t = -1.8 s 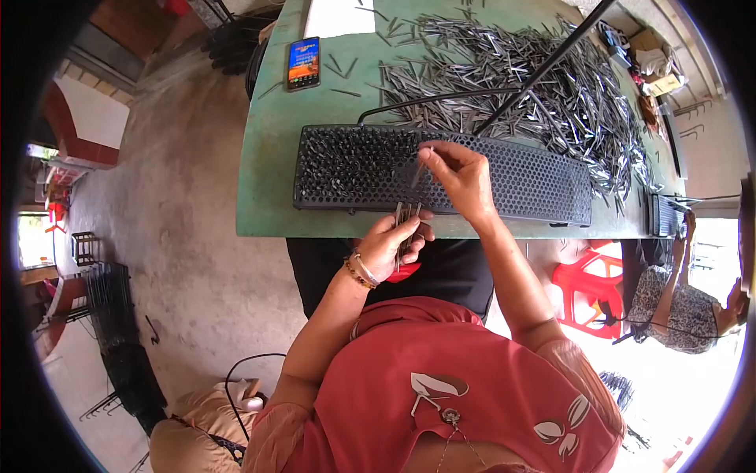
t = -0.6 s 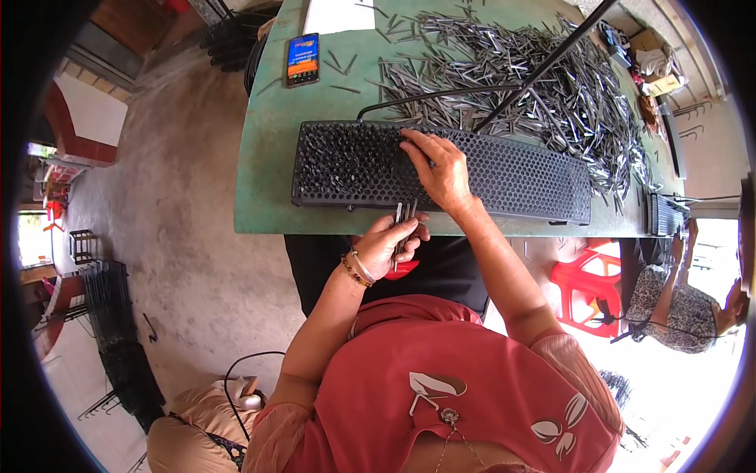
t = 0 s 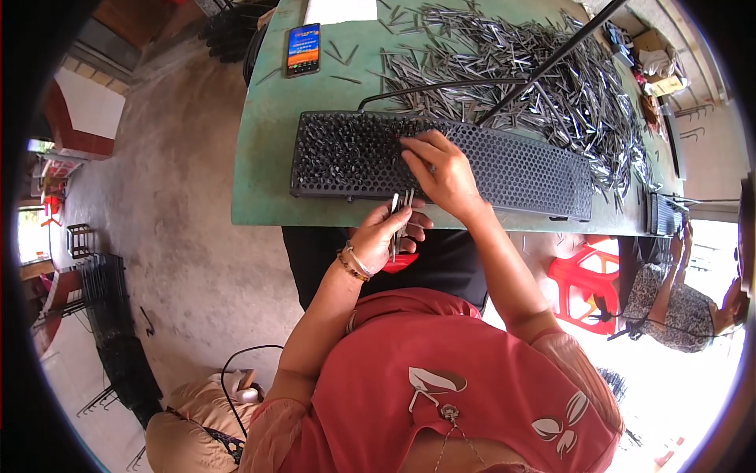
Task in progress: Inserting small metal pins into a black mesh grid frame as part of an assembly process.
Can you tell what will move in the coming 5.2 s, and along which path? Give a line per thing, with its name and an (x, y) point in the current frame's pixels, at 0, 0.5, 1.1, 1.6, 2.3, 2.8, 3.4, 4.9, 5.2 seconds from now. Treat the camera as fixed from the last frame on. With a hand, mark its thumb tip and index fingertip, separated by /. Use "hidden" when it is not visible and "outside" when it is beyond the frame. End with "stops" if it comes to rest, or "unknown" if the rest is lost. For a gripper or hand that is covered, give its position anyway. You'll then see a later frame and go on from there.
small bunch of metal pins: (399, 220) (394, 220) (399, 227) (406, 229) (401, 229) (400, 233) (393, 234) (399, 232) (400, 232)
left hand: (407, 209)/(421, 208) (405, 198)/(422, 197) (410, 209)/(425, 211) (416, 215)/(431, 216) (404, 207)/(424, 206) (410, 218)/(431, 218) (399, 224)/(412, 206) (400, 232)/(416, 209) (404, 231)/(415, 208)
right hand: (408, 160)/(407, 144) (426, 149)/(425, 147) (419, 142)/(421, 131) (420, 144)/(415, 132) (420, 147)/(422, 135) (422, 174)/(421, 171) (417, 146)/(418, 138) stops

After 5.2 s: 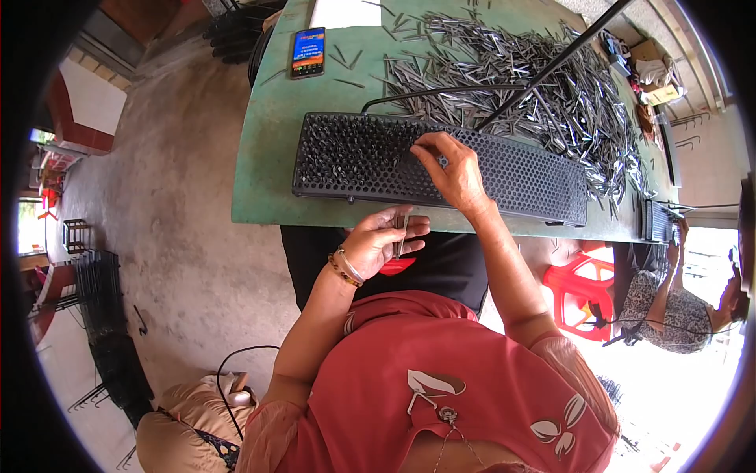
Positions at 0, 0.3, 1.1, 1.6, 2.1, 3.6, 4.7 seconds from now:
black mesh grid frame: (442, 166) (442, 166) (442, 166) (442, 166) (442, 166) (442, 166) (460, 169)
small bunch of metal pins: (399, 233) (397, 233) (397, 234) (394, 226) (413, 155) hidden hidden
left hand: (403, 232)/(415, 209) (402, 233)/(413, 207) (401, 229)/(392, 183) (400, 229)/(381, 175) (357, 203)/(358, 175) (291, 186)/(286, 173) (276, 165)/(279, 155)
right hand: (418, 152)/(422, 143) (413, 157)/(415, 147) (403, 214)/(402, 208) (399, 219)/(393, 213) (423, 147)/(426, 138) (408, 166)/(410, 153) (581, 196)/(574, 202)

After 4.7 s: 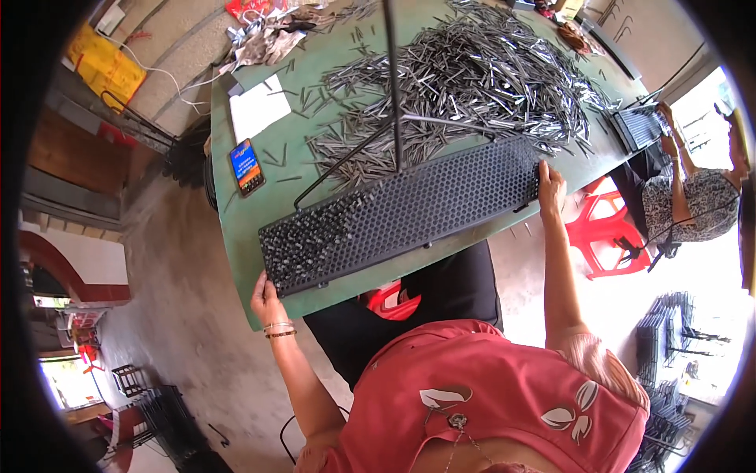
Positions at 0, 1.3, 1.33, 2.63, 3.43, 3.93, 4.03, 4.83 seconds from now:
black mesh grid frame: (408, 213) (425, 225) stops
left hand: (265, 281)/(265, 270) (351, 133)/(344, 147) (356, 128)/(349, 142) (401, 117)/(364, 110) (389, 126)/(375, 112) (414, 147)/(374, 123) (422, 156)/(381, 127) (415, 140)/(389, 124)
right hand: (542, 161)/(541, 170) (466, 147)/(469, 134) (462, 146)/(464, 134) (426, 125)/(424, 124) (528, 157)/(525, 155) stops

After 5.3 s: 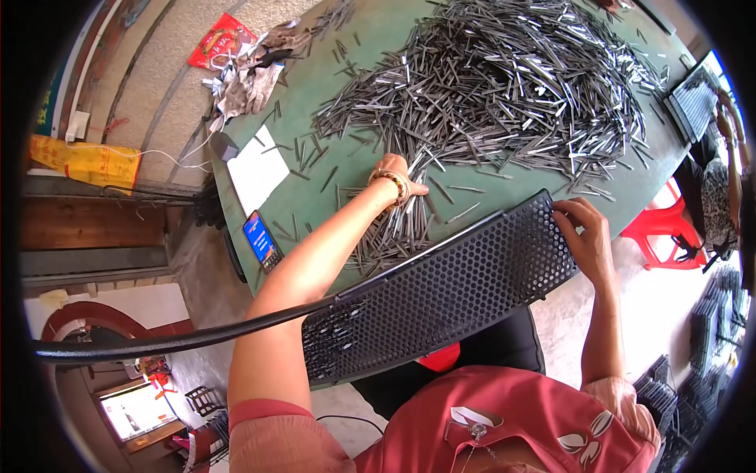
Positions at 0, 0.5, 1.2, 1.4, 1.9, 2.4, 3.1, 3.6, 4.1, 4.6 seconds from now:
black mesh grid frame: (439, 291) (442, 291) (445, 297) (444, 297) (445, 301) (438, 301) (437, 302) (435, 302) (438, 303) (443, 307)
large bunch of metal pins: hidden (414, 181) (347, 136) (352, 137) (341, 147) (345, 210) (377, 220) (374, 201) (356, 190) (324, 169)
left hand: (429, 190)/(392, 166) (419, 186)/(402, 181) (357, 125)/(357, 127) (366, 130)/(359, 130) (337, 126)/(338, 133) (356, 210)/(348, 212) (399, 245)/(350, 213) (386, 216)/(356, 201) (364, 188)/(361, 192) (340, 162)/(338, 162)

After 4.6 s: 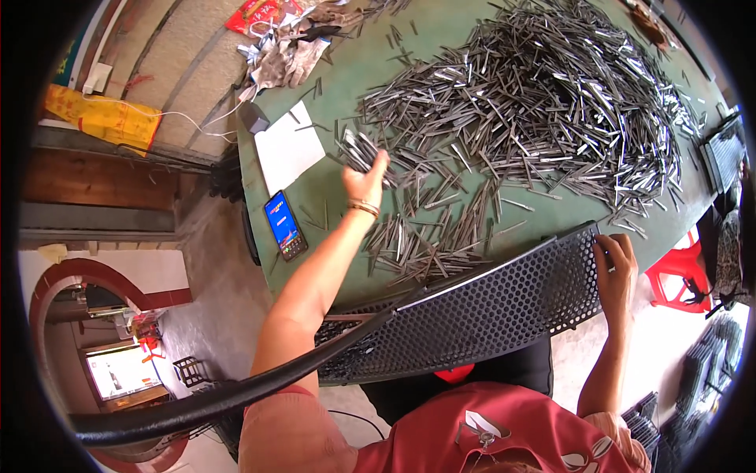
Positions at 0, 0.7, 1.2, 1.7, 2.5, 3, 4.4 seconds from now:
black mesh grid frame: (463, 317) (459, 311) (432, 292) stops
large bunch of metal pins: (364, 156) (344, 135) (234, 345) (415, 383) (418, 378) stops
left hand: (382, 151)/(380, 151) (350, 115)/(352, 119) (224, 328)/(228, 315) (428, 385)/(432, 370) (431, 380)/(438, 373) (425, 380)/(433, 369) (430, 383)/(438, 371)
right hand: (601, 247)/(601, 239) (601, 241)/(601, 231) (402, 390)/(380, 360) (433, 361)/(425, 345) (404, 302)/(396, 290) (395, 299)/(384, 284) (402, 304)/(387, 287)

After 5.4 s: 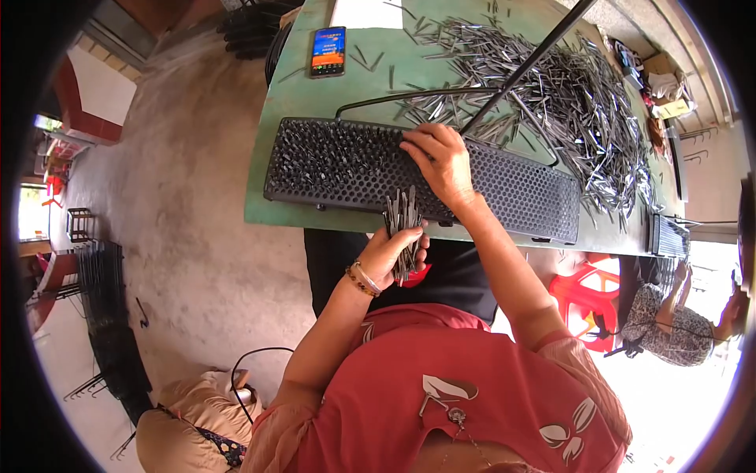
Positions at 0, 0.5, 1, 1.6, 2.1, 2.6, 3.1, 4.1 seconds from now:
single metal pin: hidden (415, 203) (403, 147) hidden hidden hidden hidden hidden
right hand: (412, 145)/(413, 132) (417, 186)/(416, 188) (413, 136)/(416, 129) (408, 145)/(408, 134) (409, 145)/(408, 133) (407, 146)/(407, 136) (403, 153)/(403, 143) (429, 184)/(426, 188)

